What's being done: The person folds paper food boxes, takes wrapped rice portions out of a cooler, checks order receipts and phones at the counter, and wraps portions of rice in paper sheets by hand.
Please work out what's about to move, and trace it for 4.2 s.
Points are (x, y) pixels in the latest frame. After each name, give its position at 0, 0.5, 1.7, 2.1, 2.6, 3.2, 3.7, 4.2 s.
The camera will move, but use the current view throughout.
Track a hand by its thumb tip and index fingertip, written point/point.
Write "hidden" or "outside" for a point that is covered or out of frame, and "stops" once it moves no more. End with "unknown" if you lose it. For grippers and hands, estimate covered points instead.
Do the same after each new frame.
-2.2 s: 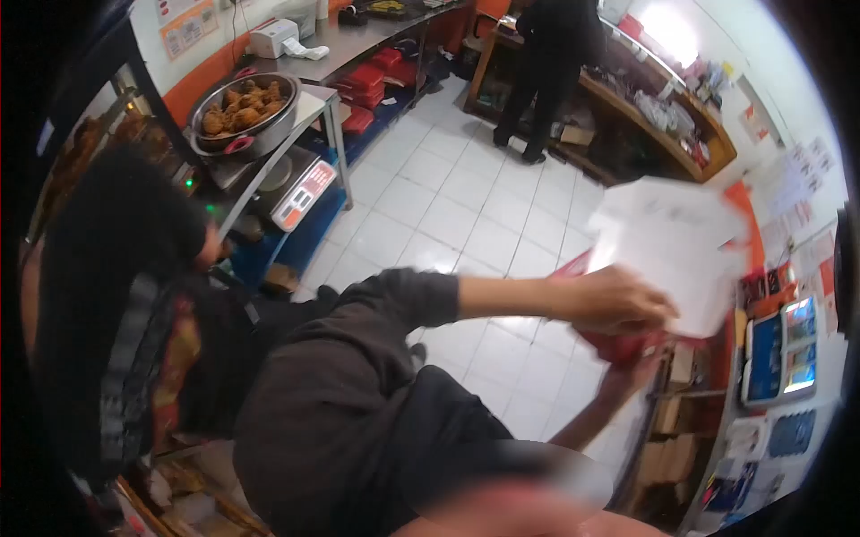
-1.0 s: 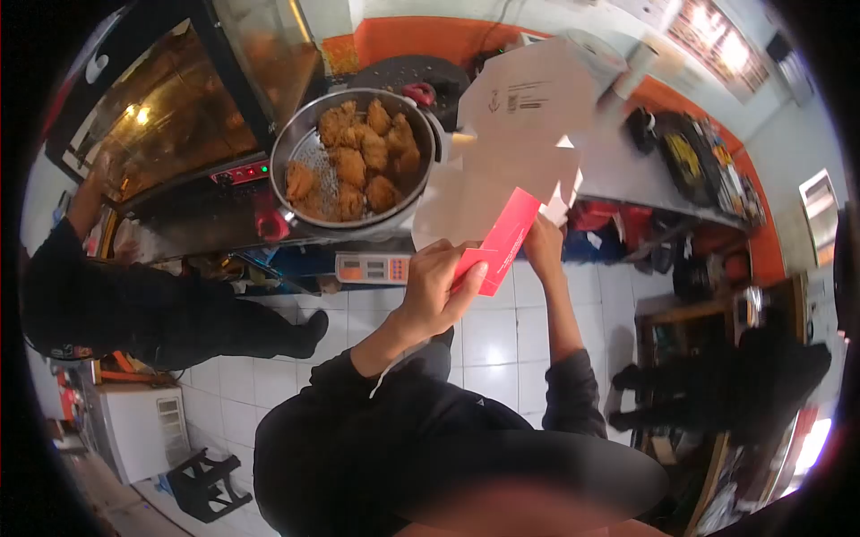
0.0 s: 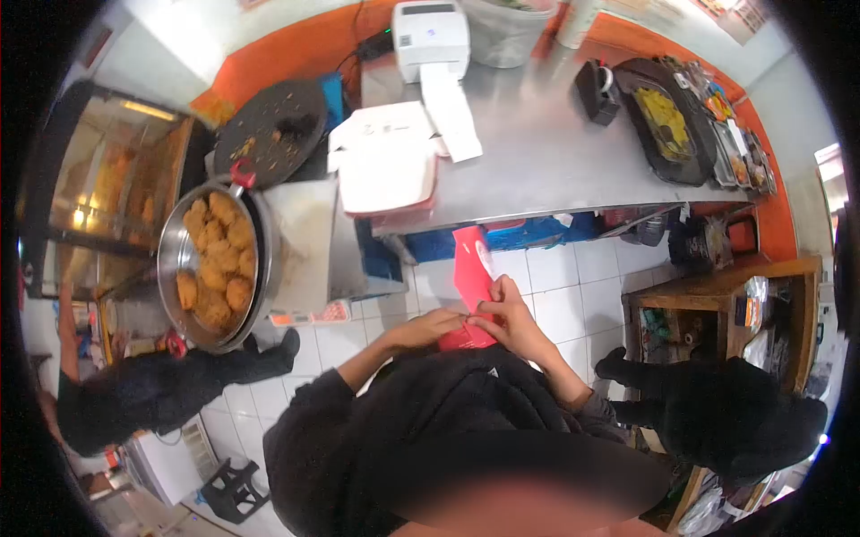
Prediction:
red and white paper food box: (470, 298) (494, 252) (583, 236) (575, 225) (591, 159) (583, 153) stops
white printed receipt strip: (451, 114) (451, 114) (451, 114) (451, 114) (451, 114) (443, 124) (475, 117) (486, 105)
left hand: (465, 317)/(469, 327) (528, 310)/(529, 291) (578, 233)/(574, 204) (568, 205)/(558, 186) (555, 159)/(534, 131) (435, 174)/(411, 169) (430, 157)/(409, 157) (474, 108)/(464, 95)
right hand: (474, 324)/(476, 315) (552, 267)/(561, 251) (617, 199)/(614, 193) (599, 184)/(599, 177) (569, 135)/(559, 121) (423, 65)/(431, 70) (466, 62)/(482, 56) (472, 140)/(483, 110)

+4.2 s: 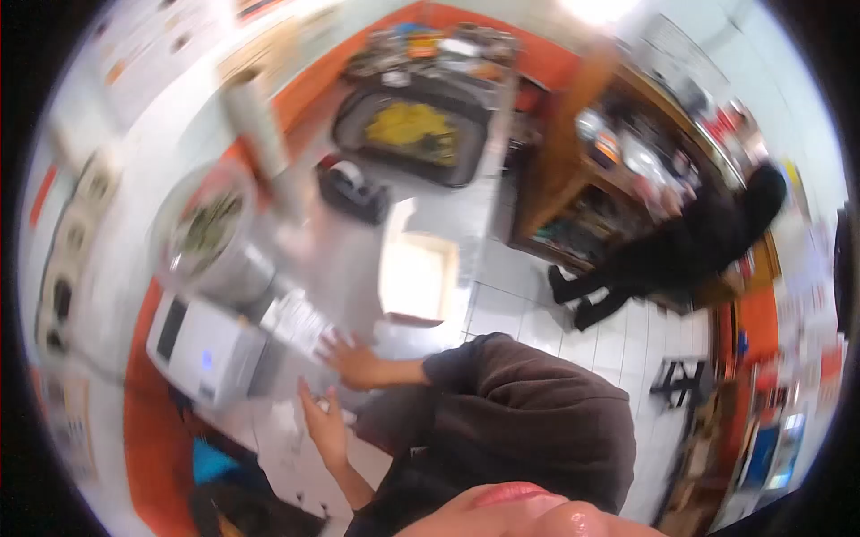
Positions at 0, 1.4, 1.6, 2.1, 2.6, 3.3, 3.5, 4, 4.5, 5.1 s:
red and white paper food box: (417, 275) (415, 275) (380, 280) (297, 254) stops
red and white paper food box: (306, 463) (306, 463) (306, 463) (306, 463) (334, 466) (381, 367) (485, 340) (529, 294) (526, 244) (567, 229)
left hand: (334, 391)/(306, 380) (346, 253)/(319, 238) (376, 447)/(359, 448) (392, 459)/(384, 456) (399, 460)/(382, 455) (493, 446)/(478, 443) (512, 402)/(504, 394) (565, 313)/(556, 312) (572, 253)/(567, 249) (581, 210)/(564, 208)
right hand: (345, 380)/(317, 350) (468, 322)/(449, 305) (418, 318)/(408, 320) (386, 408)/(373, 404) (389, 451)/(381, 445) (504, 401)/(459, 380) (601, 329)/(564, 306) (572, 278)/(567, 273) (578, 224)/(574, 214) (614, 218)/(600, 221)

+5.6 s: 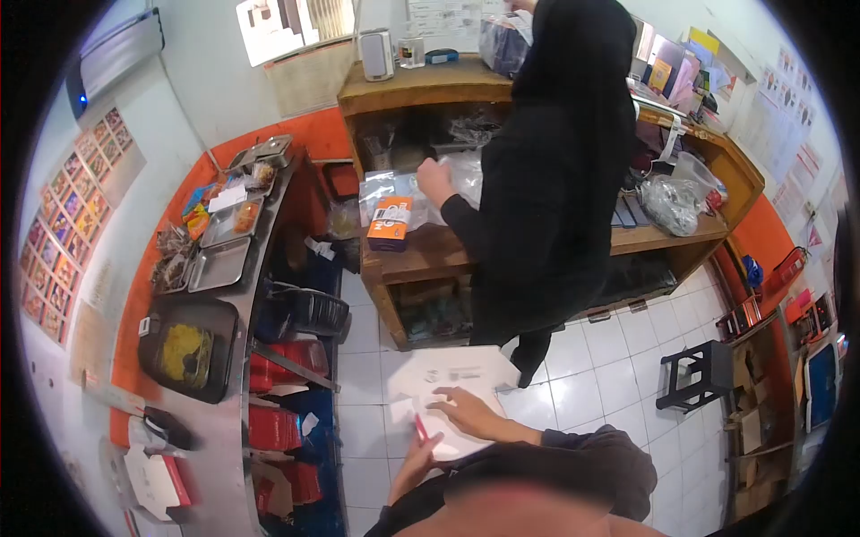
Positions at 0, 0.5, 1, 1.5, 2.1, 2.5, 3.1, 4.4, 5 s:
red and white paper food box: (159, 481) (159, 481) (159, 481) (159, 481) (159, 481) (159, 481) (159, 481) (159, 481) (167, 498)
red and white paper food box: (450, 400) (616, 356) (689, 306) (708, 298) (694, 291) (647, 371) outside outside outside
left hand: (439, 434)/(432, 424) (585, 389)/(572, 378) (674, 315)/(666, 307) (686, 309)/(682, 306) (682, 328)/(677, 331) (650, 398)/(630, 412) outside unknown
right hand: (447, 415)/(431, 404) (600, 359)/(593, 358) (683, 298)/(676, 294) (702, 294)/(694, 291) (702, 298)/(700, 295) (648, 397)/(644, 395) outside outside (194, 520)/(192, 519)

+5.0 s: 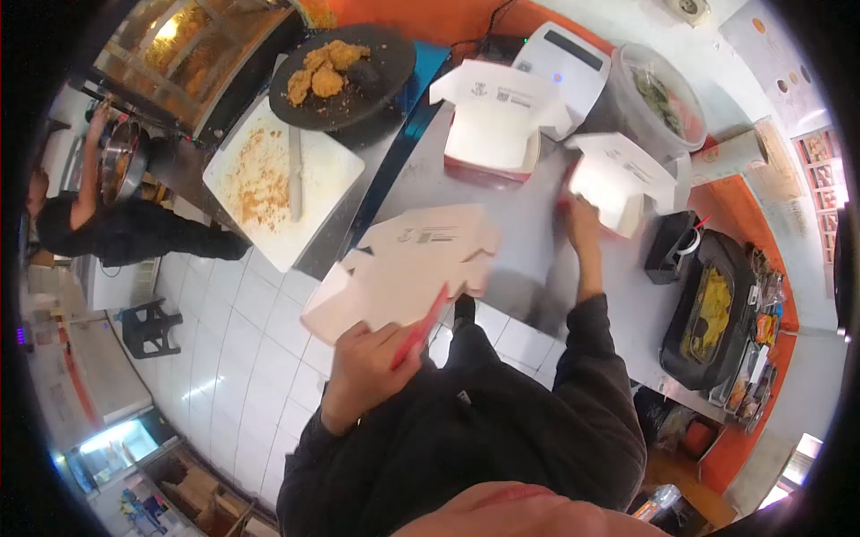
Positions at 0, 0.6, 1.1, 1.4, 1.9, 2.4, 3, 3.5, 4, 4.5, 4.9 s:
red and white paper food box: (613, 183) (587, 156) stops
red and white paper food box: (403, 275) (473, 242) (472, 242) (479, 245) (519, 244) (611, 344) (576, 383) (610, 308) (582, 333) (580, 378) (561, 379)
left hand: (413, 349)/(414, 336) (506, 312)/(507, 286) (498, 304)/(488, 304) (509, 305)/(503, 304) (545, 335)/(551, 316) (587, 402)/(580, 388) (564, 416)/(560, 408) (575, 352)/(576, 314) (574, 384)/(577, 365) (571, 390)/(572, 387) (558, 405)/(561, 394)
right hand: (571, 207)/(571, 197) (532, 316)/(528, 303) (501, 317)/(509, 292) (516, 292)/(523, 275) (563, 292)/(559, 271) (673, 349)/(665, 304) (579, 408)/(588, 394) (606, 366)/(621, 333) (614, 370)/(641, 344) (596, 383)/(603, 371) (574, 395)/(581, 385)

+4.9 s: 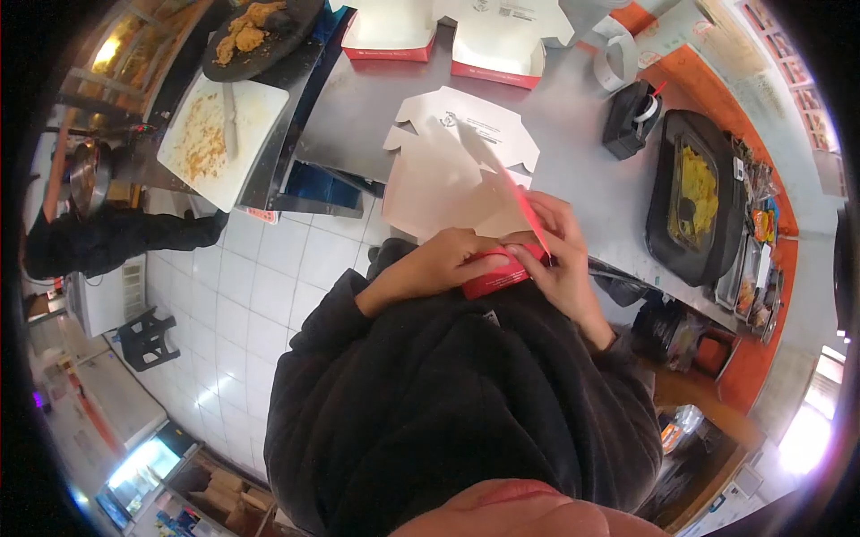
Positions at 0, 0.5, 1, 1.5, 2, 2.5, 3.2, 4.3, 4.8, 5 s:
red and white paper food box: (494, 228) (541, 167) (630, 198) (604, 276) (584, 245) (605, 216) (604, 152) (505, 161) stops
red and white paper food box: (443, 158) (443, 158) (443, 158) (443, 158) (443, 158) (443, 158) (423, 107) (273, 258) (260, 214) (261, 225)
left hand: (499, 262)/(504, 253) (462, 140)/(447, 91) (521, 184)/(519, 166) (532, 254)/(551, 219) (538, 231)/(549, 196) (566, 224)/(564, 166) (425, 195)/(424, 187) (316, 311)/(317, 290) (244, 247)/(231, 220) (219, 243)/(228, 216)
right hand: (515, 244)/(519, 226) (581, 211)/(567, 192) (623, 240)/(661, 232) (599, 248)/(598, 236) (572, 241)/(570, 210) (582, 190)/(585, 189) (555, 143)/(569, 142) (312, 287)/(301, 276) (311, 231)/(322, 203) (314, 231)/(318, 207)

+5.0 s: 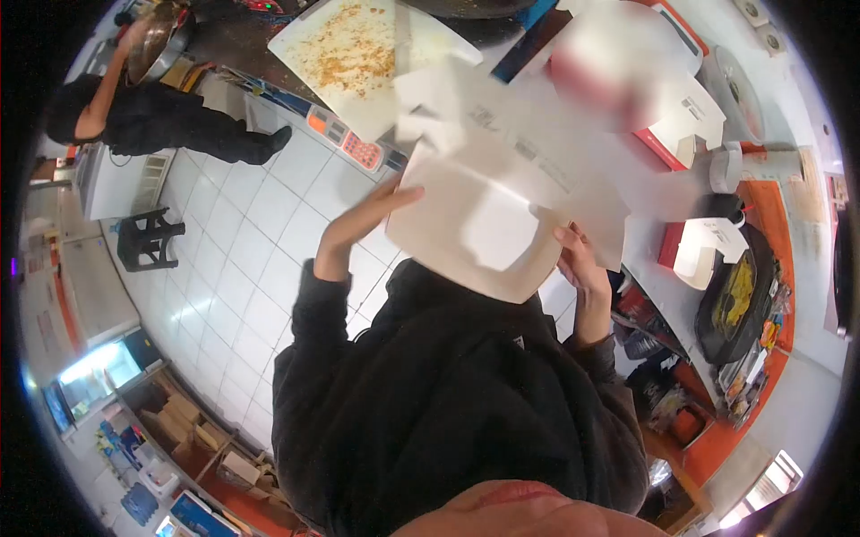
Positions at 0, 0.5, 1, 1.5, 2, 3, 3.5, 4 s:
red and white paper food box: (699, 250) (699, 250) (699, 250) (703, 247) (657, 155) hidden hidden hidden
red and white paper food box: (497, 195) (547, 251) (539, 269) (574, 106) (577, 78) hidden hidden hidden
left hand: (422, 186)/(417, 155) (511, 283)/(488, 221) (513, 270)/(505, 227) (539, 113)/(526, 101) (456, 167)/(439, 137) (198, 216)/(196, 211) (185, 274)/(190, 278) (116, 162)/(117, 160)
right hand: (552, 230)/(548, 205) (504, 219)/(494, 203) (536, 262)/(512, 249) (665, 243)/(671, 232) (598, 161)/(618, 151) (156, 107)/(157, 95) (109, 250)/(107, 255) (76, 173)/(77, 175)

